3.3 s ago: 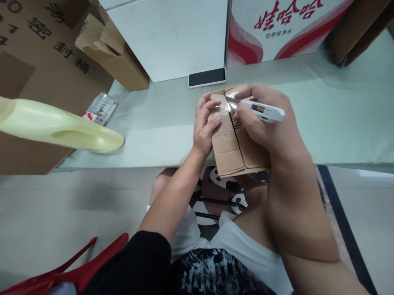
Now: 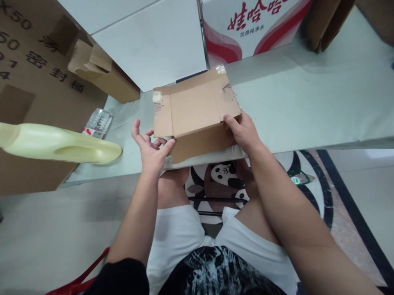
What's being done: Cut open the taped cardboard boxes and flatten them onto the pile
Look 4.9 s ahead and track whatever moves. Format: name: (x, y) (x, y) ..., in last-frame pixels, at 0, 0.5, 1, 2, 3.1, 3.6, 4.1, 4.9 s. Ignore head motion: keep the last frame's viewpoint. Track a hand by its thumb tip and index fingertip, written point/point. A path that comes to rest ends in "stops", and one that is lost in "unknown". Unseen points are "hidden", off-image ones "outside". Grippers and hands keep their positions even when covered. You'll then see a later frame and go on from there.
small brown cardboard box: (196, 113) (185, 131) (177, 128) outside outside stops
small brown cardboard box: (106, 72) (106, 72) (106, 72) (106, 72) (106, 72) (106, 72) (114, 74) (172, 130)
right hand: (221, 113)/(221, 111) (231, 115)/(219, 114) (224, 113)/(223, 110) (363, 93)/(371, 84) (344, 18)/(339, 12) (154, 88)/(149, 87) (91, 82)/(97, 84) (176, 141)/(164, 144)

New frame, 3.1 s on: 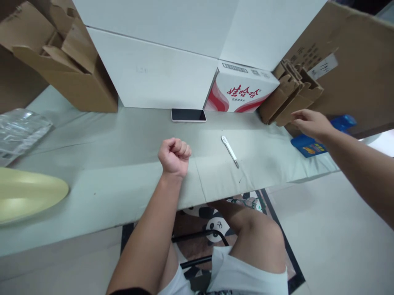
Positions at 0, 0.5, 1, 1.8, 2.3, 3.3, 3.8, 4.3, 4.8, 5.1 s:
small brown cardboard box: (68, 66) (68, 66) (86, 76) (178, 166) (196, 158) (199, 162) (186, 152) (216, 135) (201, 153) (200, 154)
left hand: (173, 133)/(170, 154) (101, 142)/(105, 167) (92, 146)/(87, 168) (69, 140)/(101, 129) (150, 141)/(162, 141) (170, 142)/(179, 138) (142, 136)/(151, 131) (189, 146)/(191, 162) (189, 146)/(186, 131) (197, 152)/(197, 141)
right hand: (291, 122)/(286, 117) (171, 120)/(161, 116) (61, 80)/(73, 87) (221, 189)/(214, 195) (221, 173)/(232, 153) (236, 179)/(226, 167) (237, 171)/(225, 154) (236, 181)/(233, 157) (228, 177)/(219, 167) (243, 168)/(230, 161)

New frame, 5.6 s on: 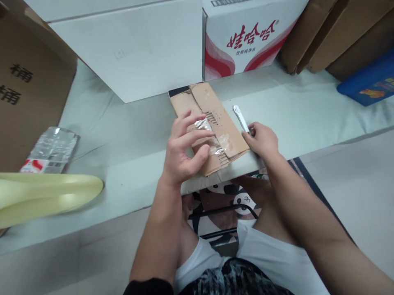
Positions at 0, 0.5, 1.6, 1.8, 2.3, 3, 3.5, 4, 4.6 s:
small brown cardboard box: (208, 129) (208, 128) (215, 126) (214, 126) (214, 127) (209, 124) (204, 114) (216, 113) (220, 111)
white utility knife: (242, 120) (283, 104) (287, 168) (283, 170) (286, 170) (260, 141) (250, 145) (240, 150) (240, 150)
left hand: (205, 145)/(213, 138) (201, 145)/(214, 145) (220, 139)/(227, 145) (219, 139)/(228, 145) (219, 140)/(228, 145) (196, 138)/(204, 144) (193, 133)/(190, 126) (205, 152)/(197, 119) (208, 147)/(192, 121)
right hand: (244, 133)/(246, 132) (260, 119)/(264, 120) (244, 150)/(245, 147) (243, 150)/(245, 151) (246, 149)/(246, 154) (250, 132)/(251, 125) (235, 146)/(228, 131) (238, 142)/(255, 108) (238, 137)/(268, 108)

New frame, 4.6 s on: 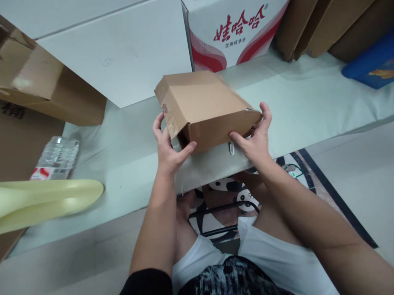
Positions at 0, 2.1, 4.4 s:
small brown cardboard box: (206, 111) (178, 111) outside
right hand: (228, 136)/(258, 103) (242, 133)/(238, 126) (324, 12)/(337, 2)

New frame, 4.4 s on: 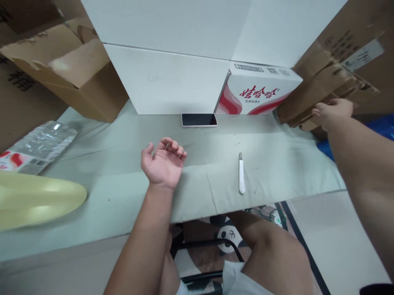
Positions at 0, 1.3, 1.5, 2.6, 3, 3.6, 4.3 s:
small brown cardboard box: (329, 98) hidden hidden (326, 124) stops
small brown cardboard box: (74, 74) (70, 84) (80, 98) (207, 170) (220, 178) (219, 138) (238, 161)
left hand: (150, 141)/(167, 144) (96, 156)/(117, 155) (81, 168)/(103, 163) (173, 147)/(167, 136) (194, 155)/(195, 144) (159, 137)/(180, 146) (208, 156)/(200, 142)
right hand: (315, 108)/(321, 105) (65, 94)/(68, 101) (94, 106)/(91, 111) (236, 193)/(275, 171) (256, 207)/(244, 184) (262, 219)/(242, 183) (259, 190)/(248, 178)

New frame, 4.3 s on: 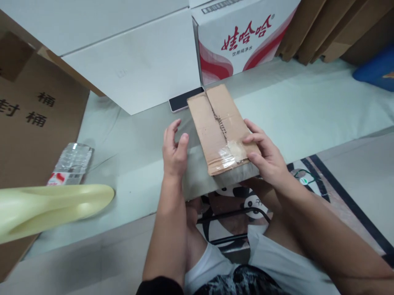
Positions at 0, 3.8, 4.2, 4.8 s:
small brown cardboard box: (222, 129) (243, 122) (238, 122) (238, 121)
left hand: (188, 134)/(182, 122) (267, 169)/(253, 127) (254, 160)/(245, 133) (253, 156)/(247, 155)

